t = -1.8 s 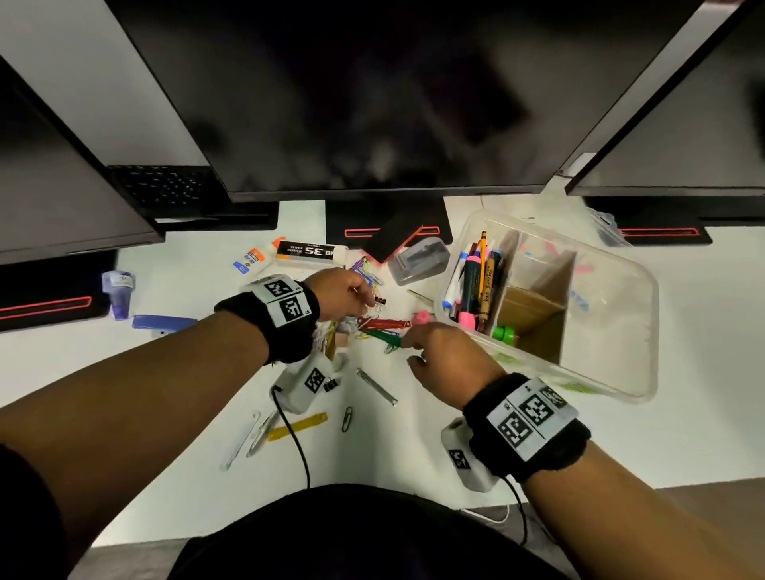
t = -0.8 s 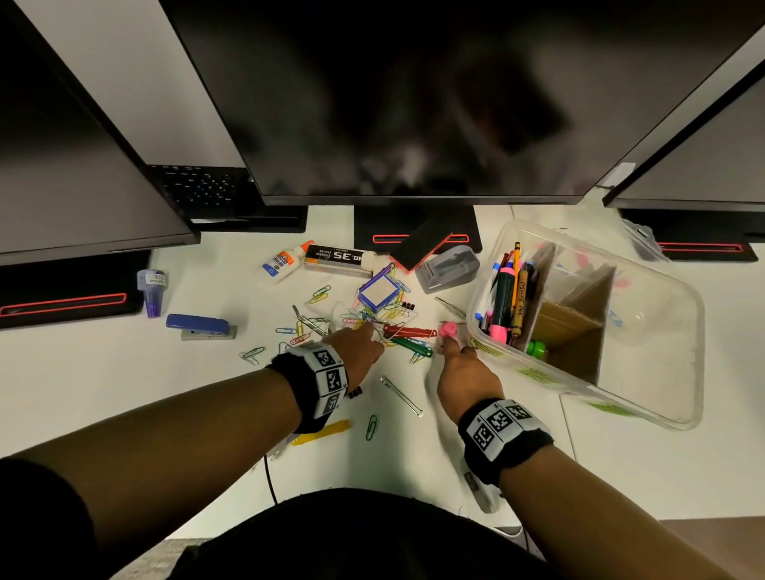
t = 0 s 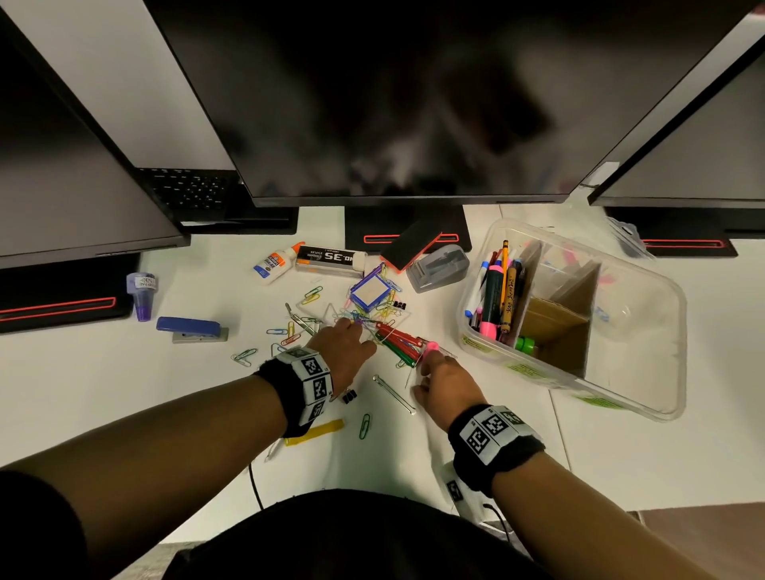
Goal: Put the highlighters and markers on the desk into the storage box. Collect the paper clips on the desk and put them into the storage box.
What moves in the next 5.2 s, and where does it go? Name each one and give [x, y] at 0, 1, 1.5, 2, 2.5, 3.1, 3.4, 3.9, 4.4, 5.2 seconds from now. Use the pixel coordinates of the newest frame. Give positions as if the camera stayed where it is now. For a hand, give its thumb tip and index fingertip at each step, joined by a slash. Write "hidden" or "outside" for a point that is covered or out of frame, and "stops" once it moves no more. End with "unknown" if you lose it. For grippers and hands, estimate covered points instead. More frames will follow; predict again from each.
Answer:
red paper fastener strips: [400, 340] [400, 340] [400, 340] [400, 340] [400, 340] [400, 340] [400, 340] [400, 340] [400, 340] [374, 333]
white plastic fastener prongs: [266, 449] [266, 449] [266, 449] [266, 449] [266, 449] [266, 449] [271, 430] [283, 397] hidden hidden
left hand: [347, 368]/[370, 339] [380, 335]/[383, 329] [465, 314]/[468, 305] [519, 332]/[538, 296] [319, 328]/[332, 316] [239, 450]/[226, 419] [287, 452]/[271, 406] [281, 411]/[284, 388] [293, 383]/[305, 369] [308, 388]/[319, 366]
right hand: [416, 384]/[425, 359] [426, 346]/[424, 342] [554, 314]/[566, 322] [561, 318]/[572, 336] [515, 321]/[511, 325] [370, 453]/[354, 417] [384, 416]/[370, 390] [414, 401]/[436, 352] [393, 390]/[387, 372] [372, 346]/[396, 321]

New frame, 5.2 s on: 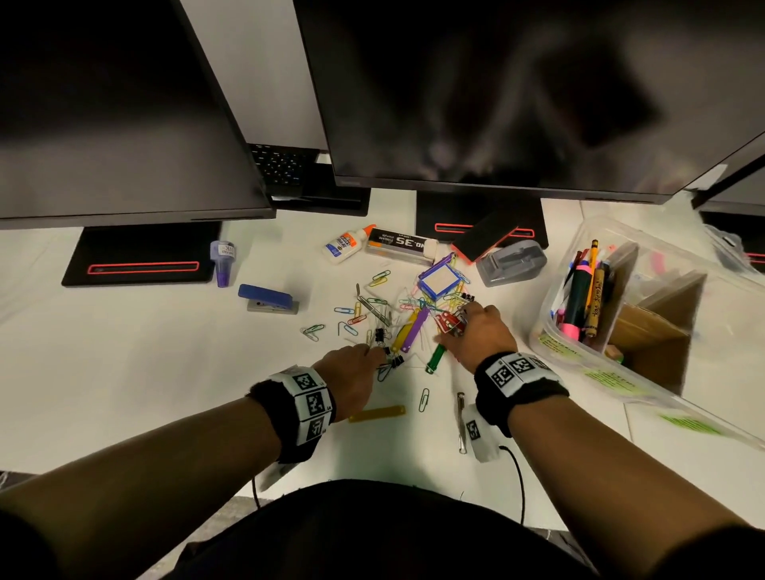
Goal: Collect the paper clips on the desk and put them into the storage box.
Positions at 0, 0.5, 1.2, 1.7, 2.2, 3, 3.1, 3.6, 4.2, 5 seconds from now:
red paper fastener strips: [448, 322] [443, 332] [466, 349] [455, 349] [453, 349] [443, 331] [442, 331] [473, 331] [489, 312] [472, 357]
green paper fastener strip: [436, 356] [436, 356] [436, 356] [436, 356] [436, 356] [436, 356] [436, 356] [436, 356] [436, 356] [465, 367]
yellow paper fastener strip: [378, 413] [393, 400] [417, 346] [416, 310] [437, 325] [405, 324] [406, 327] [425, 347] [448, 321] [456, 355]
thin white fastener prong: hidden hidden [482, 323] [474, 319] [483, 311] [460, 333] [460, 333] hidden hidden hidden
left hand: [374, 369]/[384, 349] [383, 394]/[379, 374] [404, 351]/[404, 349] [431, 326]/[410, 314] [433, 324]/[428, 321] [400, 335]/[408, 304] [396, 336]/[418, 286] [407, 347]/[436, 326] [446, 328]/[447, 310] [435, 351]/[453, 338]
right hand: [439, 335]/[463, 313] [450, 336]/[454, 328] [485, 324]/[476, 326] [464, 325]/[459, 321] [459, 317]/[458, 310] [447, 345]/[460, 338] [452, 341]/[459, 337] [470, 340]/[463, 330] [463, 322]/[467, 327] [480, 369]/[482, 366]

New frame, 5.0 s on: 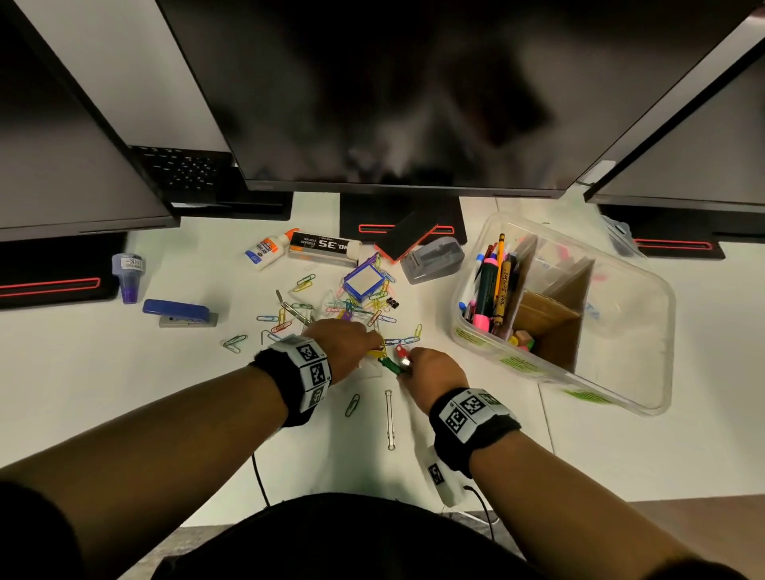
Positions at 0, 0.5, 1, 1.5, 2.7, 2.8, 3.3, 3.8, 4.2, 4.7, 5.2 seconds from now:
red paper fastener strips: [402, 354] [400, 359] [398, 364] [396, 369] [420, 328] [468, 284] [607, 211] hidden hidden hidden hidden
green paper fastener strip: [390, 365] [400, 380] [408, 381] hidden hidden hidden hidden hidden hidden hidden hidden
yellow paper fastener strip: [377, 354] [384, 356] [376, 355] [344, 284] [316, 280] [332, 275] [465, 236] [500, 229] [517, 246] [556, 248] [559, 224]
silver metal fastener strip: [390, 420] [390, 420] [390, 420] [390, 420] [403, 381] [435, 341] [575, 257] hidden hidden hidden hidden
white plastic fastener prongs: hidden hidden hidden [346, 297] [301, 288] [316, 283] [448, 249] [483, 244] [500, 264] [554, 266] [578, 264]
left hand: [359, 352]/[379, 337] [361, 348]/[389, 335] [368, 348]/[373, 336] [351, 295]/[353, 307] [320, 289]/[327, 291] [338, 281]/[346, 290] [471, 246]/[471, 270] [511, 246]/[519, 257] [536, 275]/[523, 267] [566, 277]/[558, 275] [562, 228]/[564, 248]
right hand: [406, 365]/[409, 362] [408, 384]/[411, 387] [409, 383]/[413, 389] [381, 380]/[397, 379] [412, 333]/[409, 339] [452, 291]/[444, 297] [576, 221]/[562, 223] [551, 242]/[538, 235] [540, 243]/[540, 246] [578, 262]/[585, 249] [589, 257]/[591, 252]

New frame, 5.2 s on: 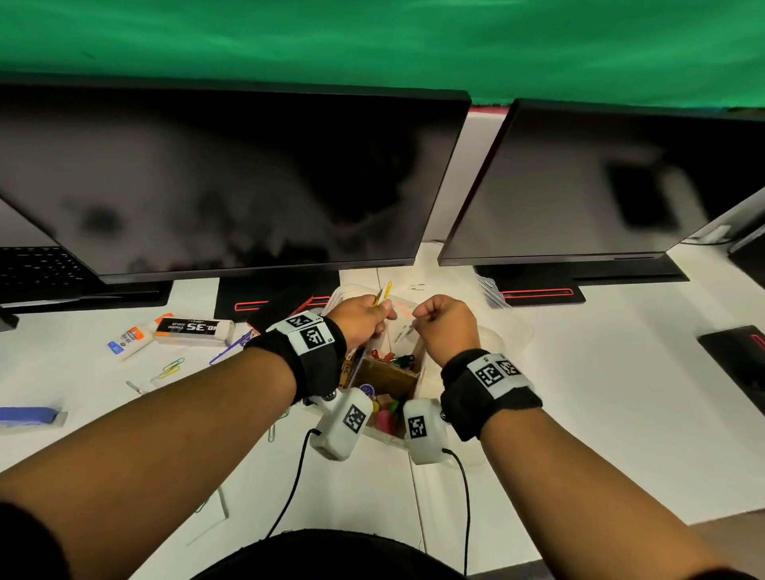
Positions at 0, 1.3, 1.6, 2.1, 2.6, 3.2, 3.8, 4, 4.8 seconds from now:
white and silver fastener strips: hidden hidden hidden [135, 438] [131, 414] [92, 421] [96, 437] [76, 431] [122, 388]
left hand: [387, 297]/[396, 314] [208, 364]/[223, 356] [120, 449]/[130, 434] [128, 441]/[139, 429] [121, 438]/[147, 405] [102, 436]/[86, 432] [97, 463]/[102, 457] [85, 435]/[77, 444] [125, 397]/[132, 385]
right hand: [419, 319]/[411, 317] [238, 388]/[233, 380] [197, 492]/[220, 467] [211, 429]/[215, 439] [147, 396]/[134, 404] [109, 408]/[91, 417] [91, 431]/[88, 436] [82, 399]/[97, 396] [165, 411]/[160, 414]

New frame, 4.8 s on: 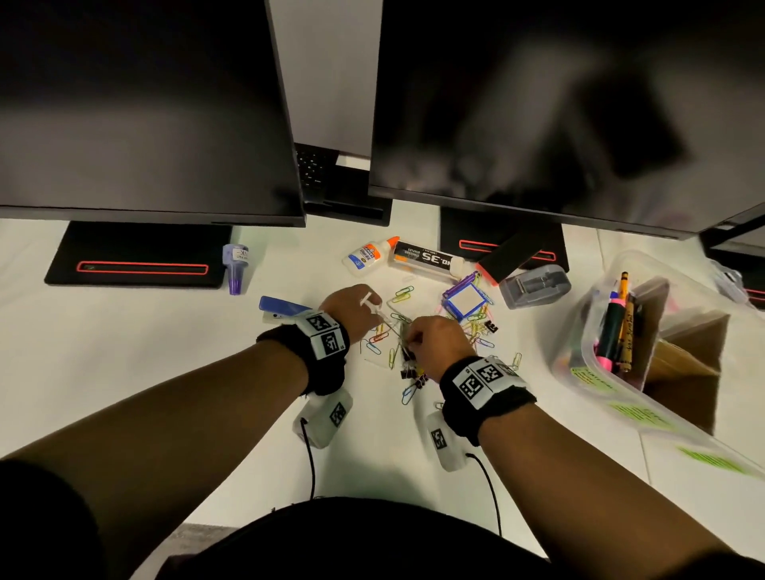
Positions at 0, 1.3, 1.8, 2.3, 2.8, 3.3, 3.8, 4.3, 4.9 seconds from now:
white and silver fastener strips: [373, 306] [412, 314] [409, 292] [370, 284] [392, 305] [432, 317] [547, 299] [749, 287] [706, 330]
white fastener strip: hidden hidden [415, 350] [433, 329] [443, 339] [464, 321] [604, 333] hidden hidden
left hand: [380, 316]/[378, 305] [420, 314]/[420, 325] [415, 290]/[428, 297] [369, 306]/[389, 299] [401, 311]/[410, 322] [429, 312]/[451, 320] [541, 290]/[570, 303] [748, 305]/[762, 311] [731, 292]/[698, 308]
right hand: [415, 339]/[405, 340] [421, 309]/[419, 310] [412, 342]/[410, 323] [438, 335]/[420, 322] [443, 321]/[426, 313] [461, 320]/[444, 310] [607, 307]/[578, 321] [726, 330]/[725, 340] [710, 322]/[724, 350]

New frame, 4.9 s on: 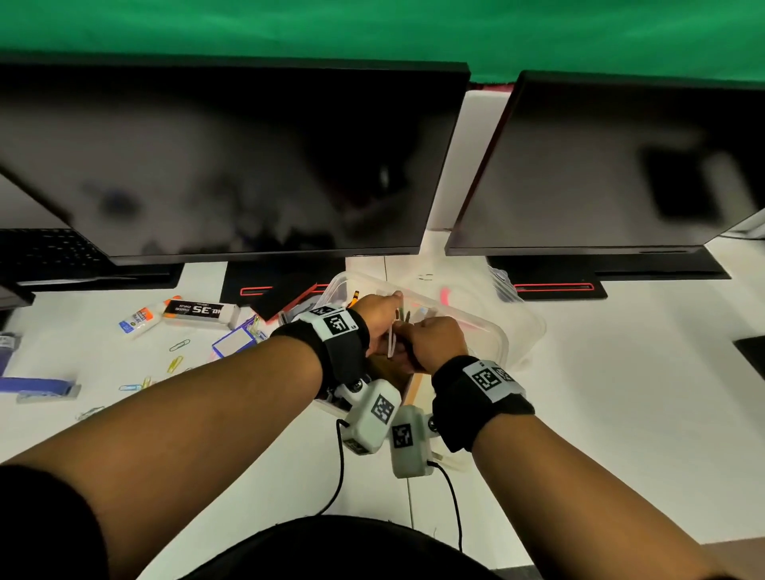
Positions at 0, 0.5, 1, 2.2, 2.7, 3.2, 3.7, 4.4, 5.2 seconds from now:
purple and yellow fastener strips: [204, 407] [204, 407] [204, 407] [196, 410] [207, 393] [236, 392] [209, 401] [158, 376] [163, 365]
long white fastener prong: hidden hidden [139, 359] hidden [153, 401] [157, 391] [138, 389] [97, 360] [79, 368]
left hand: [403, 292]/[403, 310] [351, 289]/[355, 296] [150, 370]/[159, 369] [130, 409]/[143, 383] [134, 389]/[147, 362] [143, 382]/[159, 367] [114, 384]/[140, 365] [86, 356]/[109, 336] [81, 347]/[81, 340]
right hand: [390, 321]/[400, 344] [371, 317]/[377, 327] [207, 358]/[195, 369] [196, 391]/[181, 376] [210, 389]/[217, 385] [223, 388]/[229, 360] [201, 380]/[185, 376] [131, 382]/[139, 392] [139, 376]/[139, 376]

